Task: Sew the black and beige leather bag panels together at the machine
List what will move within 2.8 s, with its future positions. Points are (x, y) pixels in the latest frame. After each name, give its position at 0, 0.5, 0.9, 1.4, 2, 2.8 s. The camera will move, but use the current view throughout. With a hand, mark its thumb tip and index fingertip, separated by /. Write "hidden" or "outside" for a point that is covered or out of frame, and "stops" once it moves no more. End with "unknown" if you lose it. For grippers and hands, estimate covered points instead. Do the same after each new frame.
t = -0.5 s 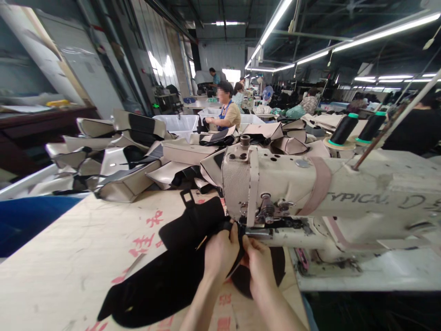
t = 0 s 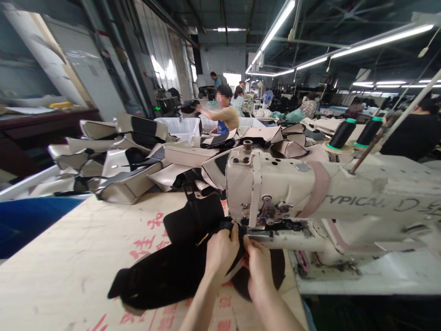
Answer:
black and beige leather bag piece: (181, 260) (182, 257) (182, 258) (181, 258) (180, 264) (187, 246)
right hand: (246, 231)/(240, 246) (364, 253)/(372, 244) (380, 261)/(395, 243) (369, 275)/(382, 260) (390, 262)/(398, 243) (384, 263)/(397, 244)

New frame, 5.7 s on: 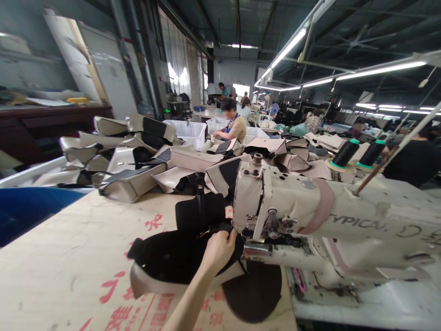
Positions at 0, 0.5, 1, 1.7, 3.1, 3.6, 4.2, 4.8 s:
black and beige leather bag piece: (185, 253) (183, 250) (144, 274) (123, 289) outside outside (246, 330) (238, 317)
left hand: (234, 230)/(232, 248) (231, 266)/(231, 236) (151, 296)/(173, 264) (165, 276)/(169, 273) unknown

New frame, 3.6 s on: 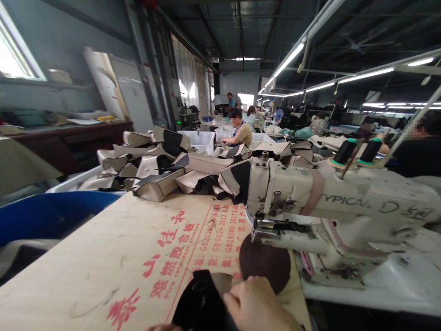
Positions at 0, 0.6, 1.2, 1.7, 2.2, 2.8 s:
black and beige leather bag piece: (203, 303) (259, 284) (254, 273) (254, 277) (256, 288) (259, 288)
right hand: (234, 293)/(237, 304) (283, 283)/(288, 269) (276, 271)/(260, 262) (267, 267)/(265, 271) (269, 268)/(263, 270) (272, 266)/(261, 260)

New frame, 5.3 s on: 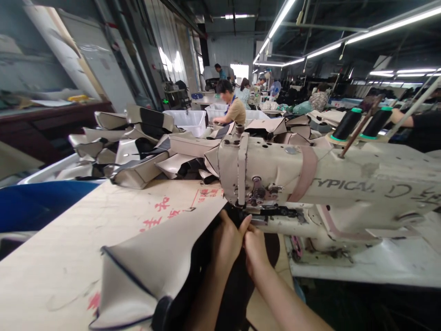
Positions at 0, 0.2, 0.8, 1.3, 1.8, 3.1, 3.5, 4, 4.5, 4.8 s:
black and beige leather bag piece: (181, 271) (182, 271) (183, 253) (184, 250) (184, 245) (185, 251) stops
left hand: (245, 216)/(229, 214) (245, 215)/(231, 213) (236, 214)/(231, 214) (236, 210)/(233, 210) stops
right hand: (243, 230)/(236, 230) (242, 229)/(236, 229) (239, 221)/(234, 231) (239, 218)/(233, 230) (238, 218)/(232, 229) (238, 215)/(234, 231) (294, 234)/(290, 233) (372, 249)/(377, 230) (363, 257)/(369, 241) (362, 259)/(369, 243)

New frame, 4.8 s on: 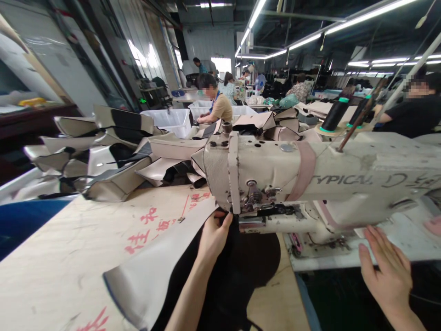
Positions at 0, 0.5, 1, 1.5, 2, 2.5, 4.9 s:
black and beige leather bag piece: (181, 273) (180, 273) (180, 272) (178, 269) (182, 268) (181, 267) (207, 266)
left hand: (233, 215)/(227, 215) (232, 214)/(226, 217) (231, 214)/(226, 217) (232, 214)/(227, 215) (233, 212)/(229, 214) (231, 211)/(228, 210) (227, 234)/(224, 220)
right hand: (361, 248)/(366, 232) (369, 240)/(373, 225) (235, 232)/(238, 230) (240, 222)/(230, 229) (237, 229)/(241, 243) (238, 223)/(239, 238) unknown

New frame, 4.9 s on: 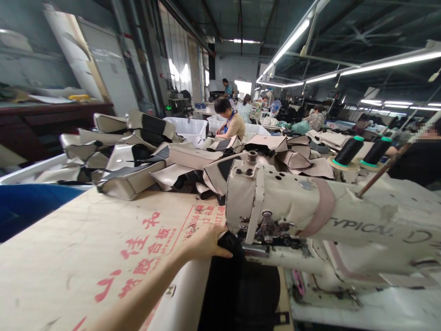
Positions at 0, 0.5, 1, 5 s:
black and beige leather bag piece: (207, 290) (169, 301) outside hidden
left hand: (232, 257)/(229, 240) (186, 267)/(177, 268) (182, 296)/(168, 297) unknown

